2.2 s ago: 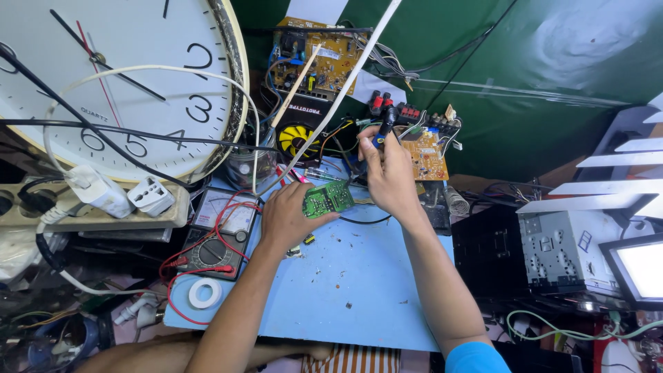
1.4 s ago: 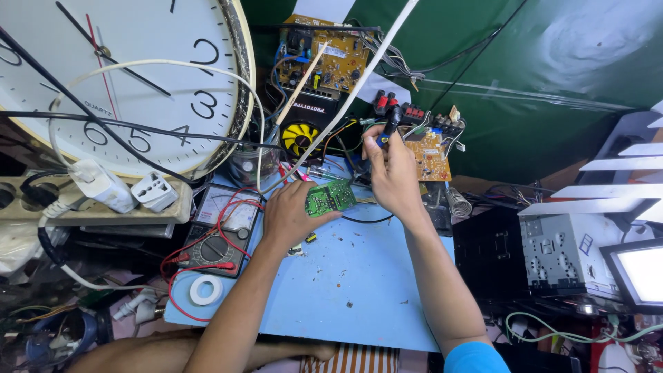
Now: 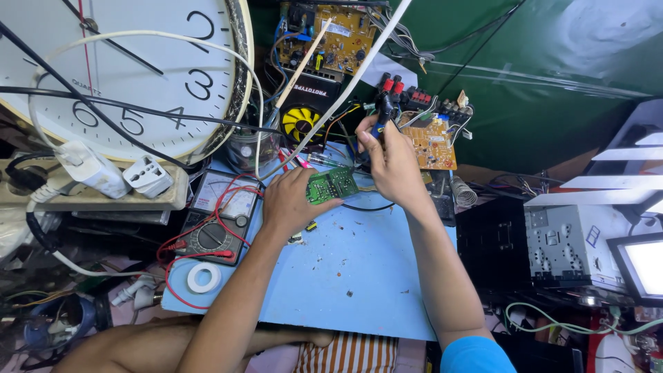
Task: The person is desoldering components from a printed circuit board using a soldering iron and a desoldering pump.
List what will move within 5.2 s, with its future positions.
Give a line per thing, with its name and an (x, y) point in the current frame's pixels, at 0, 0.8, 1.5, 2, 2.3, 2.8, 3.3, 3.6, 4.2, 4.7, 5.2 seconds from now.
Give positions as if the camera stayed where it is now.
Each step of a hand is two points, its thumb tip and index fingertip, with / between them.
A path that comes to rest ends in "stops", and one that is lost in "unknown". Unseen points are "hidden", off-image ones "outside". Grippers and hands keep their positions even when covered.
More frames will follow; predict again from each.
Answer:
blue and black soldering iron: (380, 126) (389, 123) (393, 122) (392, 121) (389, 122) (385, 125) (385, 125) (394, 123) (391, 123) stops
right hand: (365, 132)/(360, 133) (372, 124)/(369, 127) (382, 117)/(376, 124) (381, 118)/(375, 125) (375, 119)/(371, 126) (370, 123)/(367, 130) (370, 124)/(367, 131) (382, 119)/(374, 126) (380, 119)/(372, 125) (381, 117)/(373, 124) (374, 121)/(368, 127)

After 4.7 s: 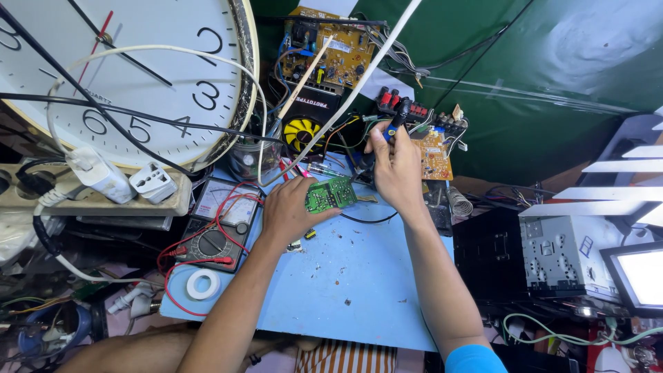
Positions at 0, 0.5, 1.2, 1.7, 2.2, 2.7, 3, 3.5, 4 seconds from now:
right hand: (379, 128)/(372, 134) (373, 131)/(367, 137) (367, 136)/(363, 140) (368, 138)/(365, 141) (369, 136)/(364, 137) (367, 138)/(361, 142) (367, 138)/(362, 142) (369, 139)/(364, 142) (367, 142)/(371, 145)

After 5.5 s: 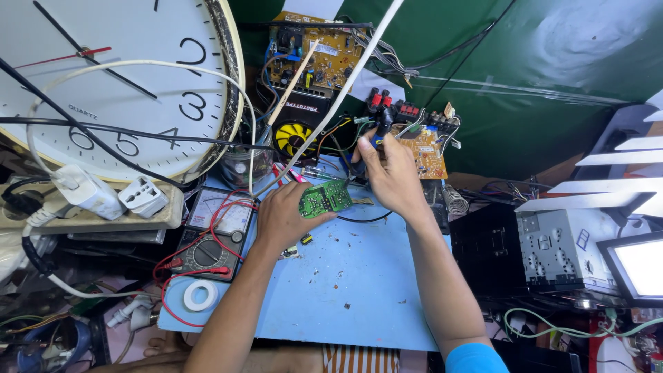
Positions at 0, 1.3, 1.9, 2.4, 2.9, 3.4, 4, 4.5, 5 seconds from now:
blue and black soldering iron: (377, 139) (370, 143) (368, 142) (379, 139) (381, 138) (378, 137) (417, 135) (384, 142) (374, 146)
right hand: (365, 140)/(359, 152) (352, 144)/(351, 152) (351, 145)/(354, 153) (361, 138)/(359, 147) (361, 137)/(360, 143) (360, 139)/(362, 147) (412, 117)/(402, 128) (368, 143)/(364, 155) (360, 143)/(356, 156)

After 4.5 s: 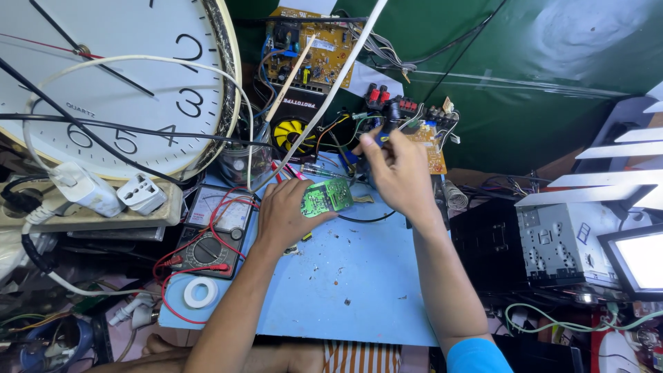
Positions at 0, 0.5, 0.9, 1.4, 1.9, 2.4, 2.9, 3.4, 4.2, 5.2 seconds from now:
left hand: (333, 215)/(312, 186) (333, 214)/(310, 185) (332, 212)/(310, 185) (332, 209)/(307, 186) (332, 207)/(309, 188) (337, 208)/(308, 185) (331, 208)/(307, 187) (333, 206)/(307, 186) (335, 212)/(308, 185) (330, 200)/(305, 189)

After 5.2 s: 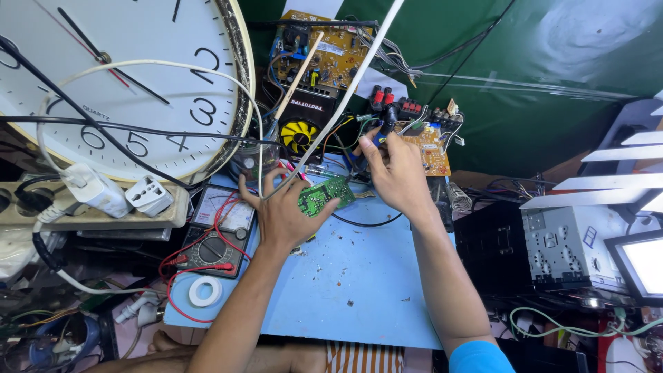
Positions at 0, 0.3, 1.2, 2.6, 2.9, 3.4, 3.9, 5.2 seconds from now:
large round white wall clock: (104, 58) (104, 58) (94, 54) (72, 48) (84, 53) (68, 48) (43, 40) (49, 42)
left hand: (333, 201)/(308, 190) (277, 181)/(283, 185) (217, 152)/(230, 148) (215, 137)/(230, 155) (205, 146)/(227, 153) (196, 143)/(219, 152) (195, 131)/(212, 144) (186, 136)/(196, 138)

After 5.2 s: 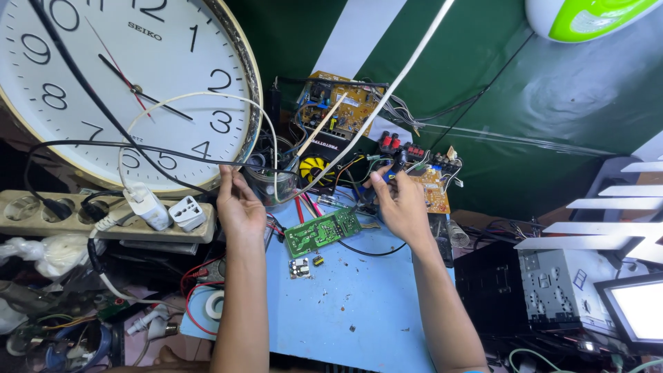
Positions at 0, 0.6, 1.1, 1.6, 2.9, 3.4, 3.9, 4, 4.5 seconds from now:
green printed circuit board: (322, 232) (322, 232) (322, 232) (322, 232) (329, 226) stops
left hand: (222, 165)/(228, 167) (229, 155)/(233, 159) (229, 160)/(231, 159) (229, 163)/(231, 161) (341, 227)/(334, 213) (340, 240)/(338, 208) (342, 242)/(330, 210) stops

